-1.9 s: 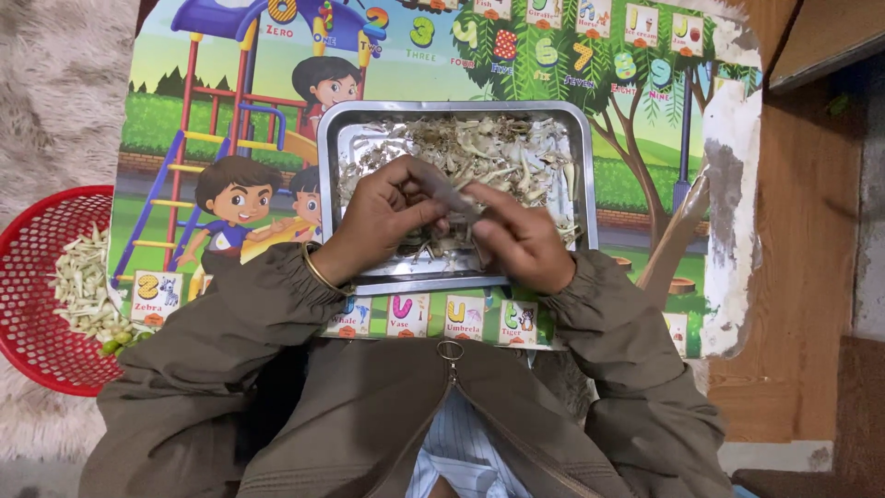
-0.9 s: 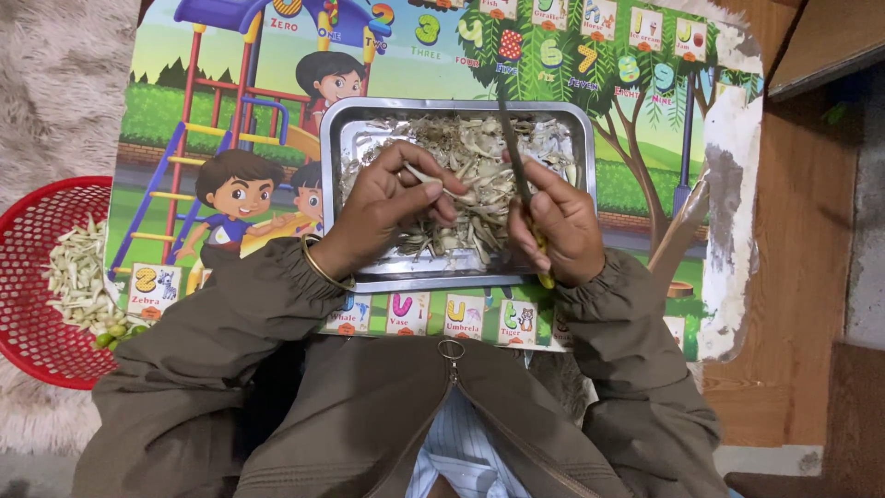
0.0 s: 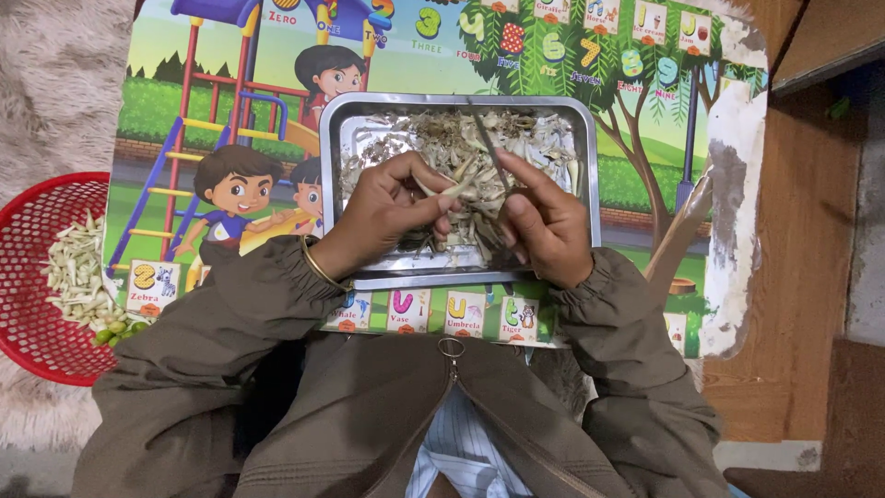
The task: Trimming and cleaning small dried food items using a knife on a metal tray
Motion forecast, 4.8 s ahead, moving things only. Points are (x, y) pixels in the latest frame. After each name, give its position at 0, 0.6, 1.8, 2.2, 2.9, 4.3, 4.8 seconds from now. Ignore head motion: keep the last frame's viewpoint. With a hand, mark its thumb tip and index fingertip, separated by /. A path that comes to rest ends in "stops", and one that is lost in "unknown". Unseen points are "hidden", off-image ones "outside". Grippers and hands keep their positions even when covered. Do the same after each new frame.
small knife with yellow handle: (499, 177) (474, 208) (515, 202) (475, 214) (531, 192) (470, 185) (506, 176)
small pale garlic-like bulb: (451, 191) (452, 198) (446, 199) (429, 196) (441, 191) (443, 188) (455, 179)
left hand: (449, 204)/(445, 192) (448, 207)/(444, 198) (446, 208)/(448, 202) (451, 207)/(444, 197) (453, 200)/(452, 184) (449, 197)/(443, 173) (442, 186)/(451, 179)
right hand: (516, 202)/(502, 153) (501, 227)/(481, 183) (535, 207)/(509, 164) (500, 232)/(487, 176) (539, 207)/(525, 160) (493, 211)/(476, 172) (521, 212)/(510, 157)

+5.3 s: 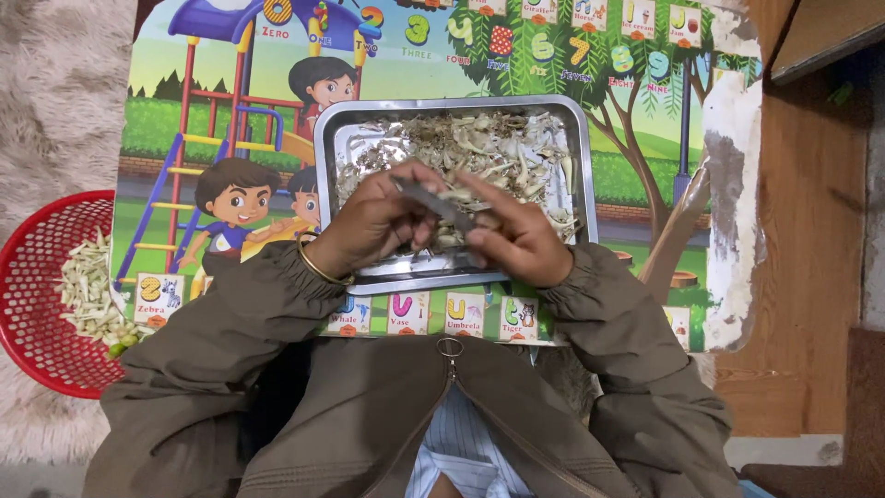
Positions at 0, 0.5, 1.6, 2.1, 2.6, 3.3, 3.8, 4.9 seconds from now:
small knife with yellow handle: (451, 213) (514, 185) (485, 196) (479, 195) (440, 225) (493, 200) (456, 204) (457, 195)
right hand: (470, 235)/(459, 175) (520, 202)/(511, 151) (499, 214)/(483, 171) (496, 223)/(486, 167) (467, 243)/(457, 183) (497, 214)/(486, 154) (475, 229)/(451, 188) (480, 222)/(457, 184)

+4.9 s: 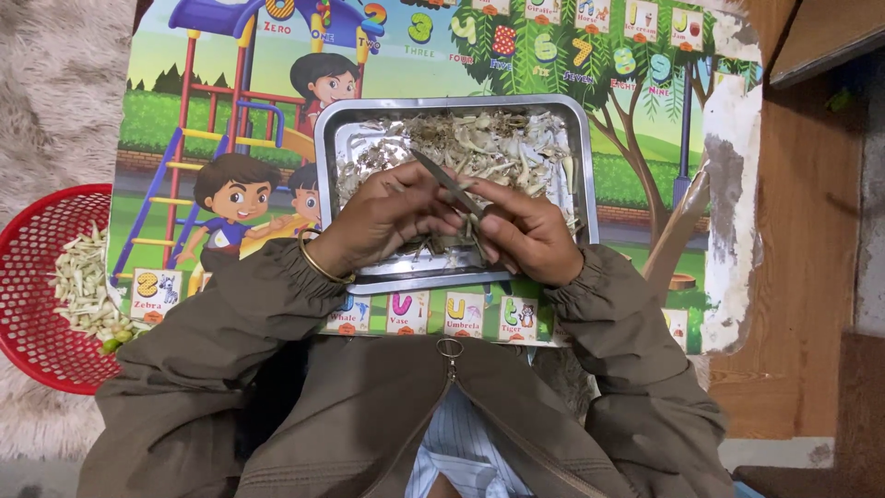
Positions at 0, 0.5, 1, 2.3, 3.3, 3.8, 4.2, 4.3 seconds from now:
small knife with yellow handle: (460, 195) (551, 186) (556, 313) (475, 148) (458, 152) (451, 170) (445, 167) (444, 165)
small pale garlic-like bulb: (451, 191) (440, 229) (428, 307) (463, 161) (465, 179) (456, 182) stops
left hand: (435, 189)/(456, 180) (444, 238)/(451, 221) (417, 313)/(431, 290) (455, 169)/(457, 150) (461, 182)/(458, 183) (457, 175)/(459, 183) (448, 175)/(450, 183) (445, 181)/(449, 190)
right hand: (483, 222)/(461, 184) (562, 187)/(534, 139) (562, 284)/(540, 236) (500, 184)/(481, 139) (482, 187)/(472, 148) (476, 203)/(462, 156) (473, 204)/(460, 167) (471, 202)/(460, 165)

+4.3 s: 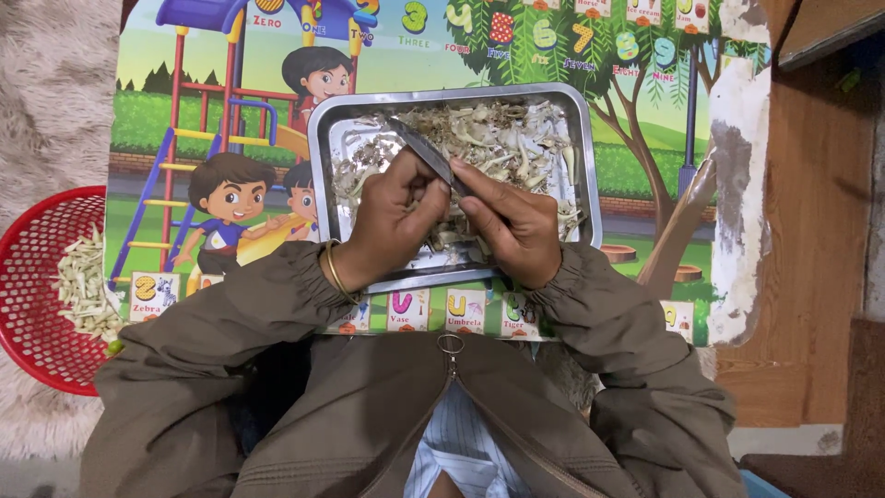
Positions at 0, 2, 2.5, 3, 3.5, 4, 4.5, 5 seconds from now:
small knife with yellow handle: (437, 163) (530, 134) (537, 139) (575, 149) (519, 140) (495, 126) (464, 149) (445, 153)
small pale garlic-like bulb: hidden hidden hidden hidden hidden (445, 139) (436, 160) (458, 186)
right hand: (466, 201)/(454, 163) (539, 128)/(527, 116) (538, 121)/(523, 110) (572, 118)/(564, 108) (523, 142)/(515, 122) (503, 140)/(490, 115) (481, 177)/(464, 136) (481, 185)/(454, 153)

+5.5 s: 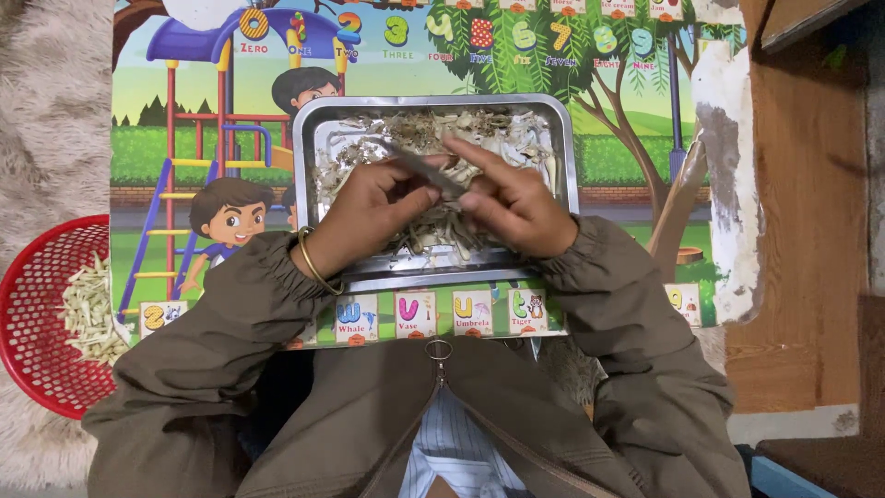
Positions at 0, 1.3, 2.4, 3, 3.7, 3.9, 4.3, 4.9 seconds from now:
small knife with yellow handle: (440, 180) (484, 166) (476, 164) (441, 183) (442, 169) (433, 182) (471, 143) (431, 186)
small pale garlic-like bulb: (440, 188) (430, 177) (439, 177) (427, 188) (428, 184) (425, 188) (429, 173) (424, 190)
left hand: (440, 190)/(449, 181) (427, 188)/(446, 164) (437, 188)/(444, 172) (438, 194)/(441, 173) (436, 188)/(431, 170) (439, 194)/(436, 175) (434, 185)/(433, 164) (442, 196)/(440, 176)
right hand: (467, 195)/(448, 141) (487, 178)/(467, 132) (484, 186)/(464, 143) (472, 202)/(462, 146) (473, 198)/(452, 157) (467, 204)/(446, 161) (485, 182)/(468, 129) (467, 205)/(453, 150)

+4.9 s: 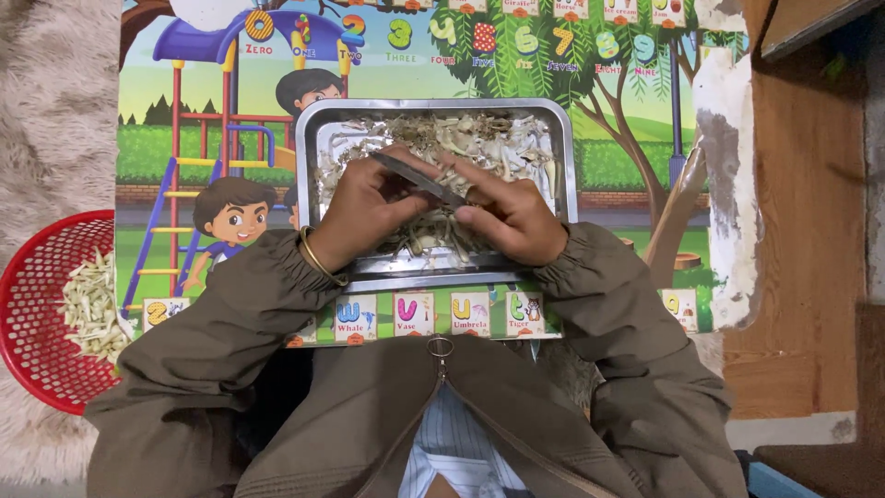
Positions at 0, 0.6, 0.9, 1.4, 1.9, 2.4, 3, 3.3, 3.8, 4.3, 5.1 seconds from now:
small knife with yellow handle: (433, 187) (497, 146) (436, 182) (485, 173) (438, 177) (482, 171) (441, 174) (456, 180) (434, 177) (458, 161) (434, 181)
small pale garlic-like bulb: (426, 191) (442, 178) (452, 186) (438, 168) (444, 170) (442, 179) (446, 184) (440, 179) (443, 192) (438, 184) (442, 197)
left hand: (443, 197)/(441, 177) (433, 183)/(445, 175) (429, 187)/(448, 176) (429, 177)/(442, 171) (430, 187)/(446, 165) (434, 196)/(453, 175) (438, 193)/(446, 175) (432, 190)/(440, 170) (432, 191)/(428, 161) (433, 190)/(429, 159) (437, 193)/(442, 178)
right hand: (467, 206)/(455, 152) (501, 177)/(486, 126) (465, 207)/(442, 168) (484, 197)/(474, 139) (462, 205)/(447, 158) (486, 192)/(473, 134) (470, 202)/(453, 157) (471, 199)/(458, 146) (461, 204)/(445, 163) (478, 195)/(461, 152) (465, 207)/(450, 162)

